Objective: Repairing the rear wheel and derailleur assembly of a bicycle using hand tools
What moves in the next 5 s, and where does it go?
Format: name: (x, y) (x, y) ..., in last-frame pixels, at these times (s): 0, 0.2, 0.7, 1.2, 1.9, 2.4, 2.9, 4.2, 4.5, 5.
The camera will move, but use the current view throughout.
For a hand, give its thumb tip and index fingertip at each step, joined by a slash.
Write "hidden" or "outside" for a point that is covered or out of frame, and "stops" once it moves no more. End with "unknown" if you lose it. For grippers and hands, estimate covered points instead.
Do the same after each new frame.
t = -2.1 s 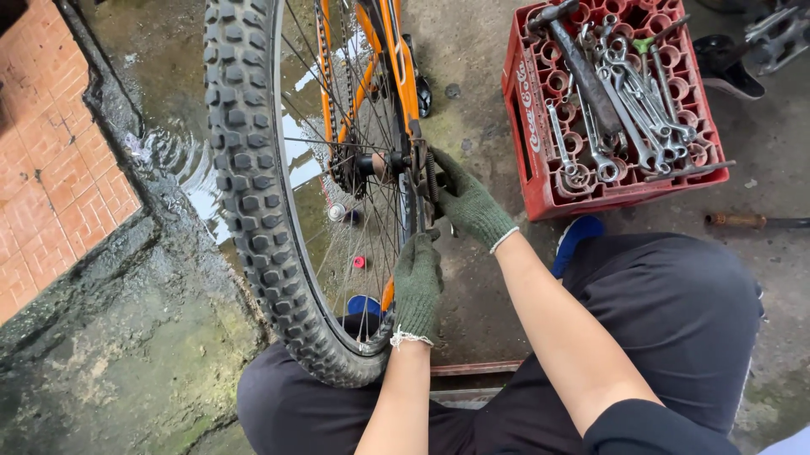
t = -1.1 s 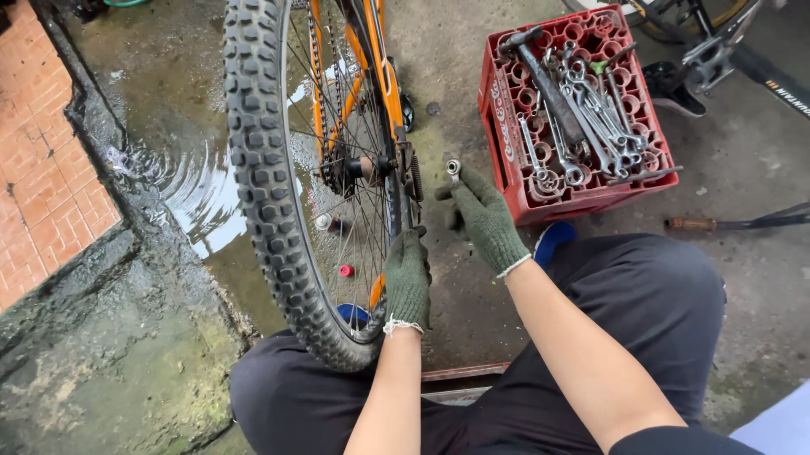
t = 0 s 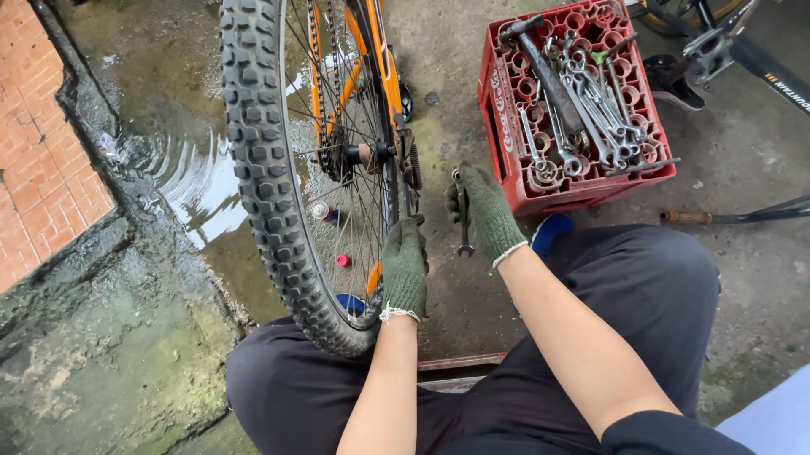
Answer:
steel combination wrench: (462, 214) (456, 219) (442, 243) (436, 235) hidden hidden (448, 201) (465, 178) (461, 173) (445, 149)
small metal nut: (457, 174) (449, 178) (423, 206) (427, 208) (425, 209) (427, 208) hidden (444, 174) (436, 168) hidden
left hand: (406, 222)/(420, 219) (407, 217)/(415, 217) (420, 211)/(419, 215) (425, 213)/(424, 214) (423, 212)/(423, 220) (425, 210)/(426, 220) (420, 209)/(420, 221) (411, 216)/(421, 214) stops
right hand: (465, 167)/(468, 176) (455, 171)/(459, 174) (414, 201)/(422, 198) (429, 210)/(432, 207) (434, 221)/(432, 205) (435, 222)/(431, 206) (433, 217)/(447, 194) (440, 181)/(446, 164) (432, 176)/(439, 162) (417, 156)/(420, 139)

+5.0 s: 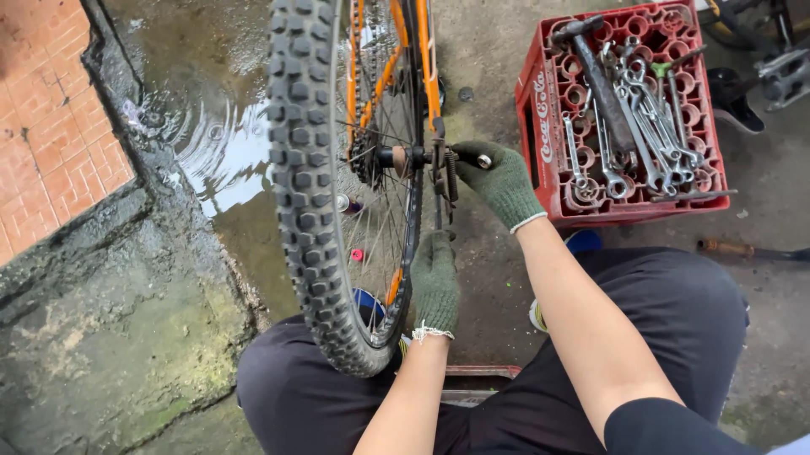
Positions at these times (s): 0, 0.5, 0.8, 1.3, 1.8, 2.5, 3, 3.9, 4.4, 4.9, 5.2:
steel combination wrench: (483, 162) (482, 168) (483, 167) (482, 168) (480, 165) (470, 170) (470, 165) (469, 156) (466, 160) stops

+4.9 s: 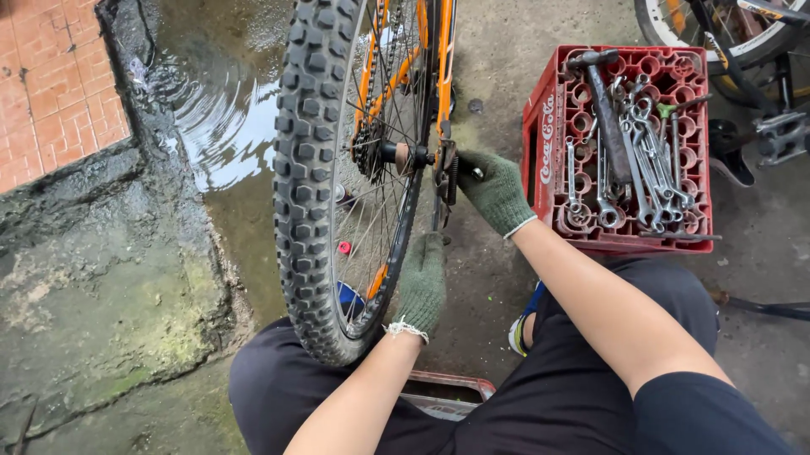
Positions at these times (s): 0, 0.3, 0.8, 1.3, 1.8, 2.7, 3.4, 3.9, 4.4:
left hand: (432, 232)/(437, 238) (433, 234)/(444, 245) (436, 229)/(437, 255) (435, 233)/(440, 254) (436, 236)/(445, 249) (435, 239)/(449, 249) (436, 241)/(445, 248) stops

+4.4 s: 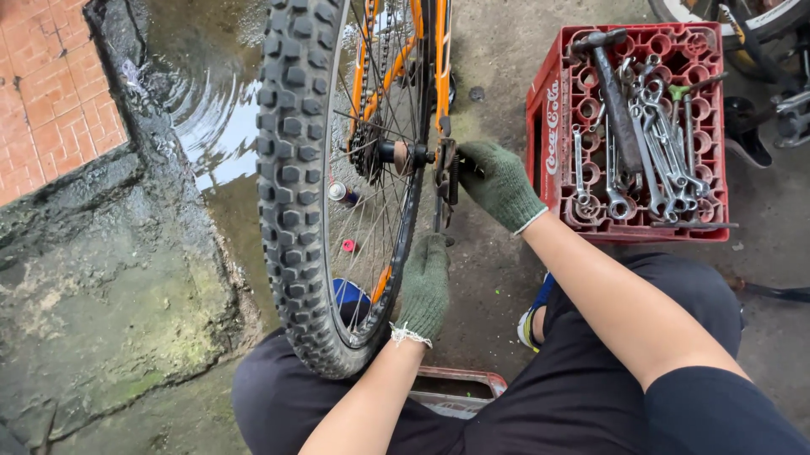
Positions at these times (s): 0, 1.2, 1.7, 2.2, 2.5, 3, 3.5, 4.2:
right hand: (457, 164)/(455, 152) (462, 166)/(459, 157) (446, 181)/(450, 170) (457, 165)/(456, 153) stops

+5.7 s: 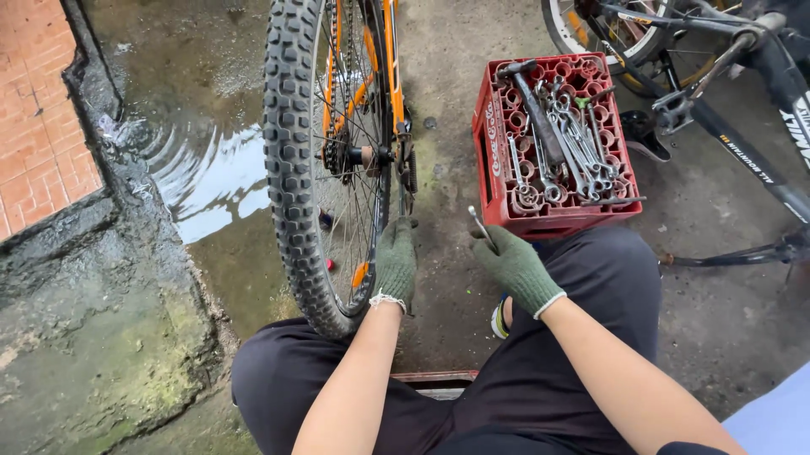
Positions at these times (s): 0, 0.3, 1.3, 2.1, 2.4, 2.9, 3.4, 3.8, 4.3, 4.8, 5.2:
steel combination wrench: (482, 227) (458, 234) (400, 122) (403, 126) (407, 121) (407, 126) (395, 122) (398, 128) hidden hidden hidden
metal bicycle kickstand: (404, 207) (408, 205) (405, 202) (405, 204) (409, 216) (413, 227) (414, 221) (423, 200) (477, 71) (443, 70) (454, 64)
left hand: (409, 216)/(406, 220) (406, 218)/(418, 225) (401, 215)/(416, 222) (402, 217)/(418, 223) (413, 243)/(427, 251) (423, 276)/(436, 270) (459, 296)/(447, 271) (451, 268)/(456, 228) (480, 79)/(473, 63) (448, 90)/(450, 70) (445, 61)/(478, 48)
right hand: (471, 248)/(474, 234) (453, 254)/(451, 244) (395, 139)/(402, 124) (397, 143)/(398, 128) (399, 140)/(399, 128) (401, 146)/(398, 127) (402, 127)/(398, 125) (417, 115)/(399, 128) (421, 125)/(404, 135) (417, 145)/(410, 153) (404, 159)/(400, 148)

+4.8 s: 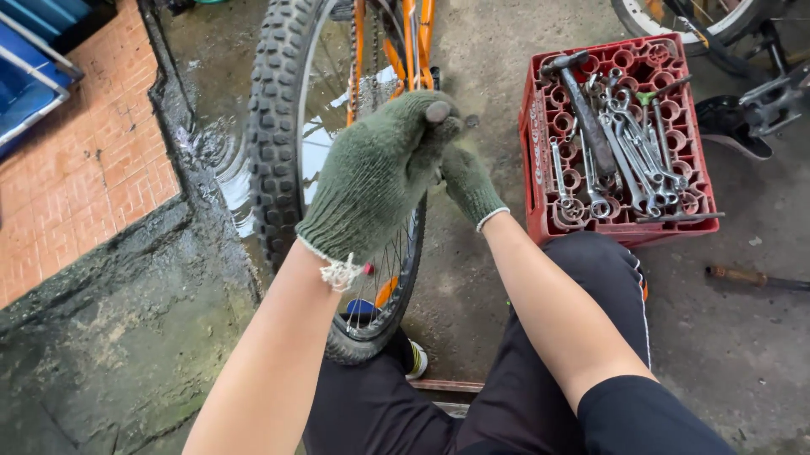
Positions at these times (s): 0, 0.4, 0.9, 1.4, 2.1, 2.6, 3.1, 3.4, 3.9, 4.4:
steel combination wrench: hidden hidden (434, 173) (456, 152) (457, 158) (458, 164) (439, 155) (449, 156) stops
metal bicycle kickstand: (437, 116) (446, 114) (437, 138) (434, 163) (446, 148) (440, 161) (430, 144) (432, 142) stops
left hand: (445, 138)/(444, 116) (439, 106)/(470, 98) (404, 153)/(453, 112) (403, 141)/(428, 114) (399, 149)/(417, 119) (451, 155)/(466, 117) (144, 218)/(133, 187) (211, 276)/(216, 253) (438, 240)/(420, 219) (425, 183)/(419, 196)
right hand: (446, 157)/(439, 165) (435, 170)/(430, 158) (438, 161)/(432, 153) (460, 169)/(457, 152) (446, 201)/(442, 180) (437, 169)/(443, 143) (426, 164)/(421, 146) (425, 156)/(427, 150) (420, 156)/(430, 148) (418, 153)/(426, 146)

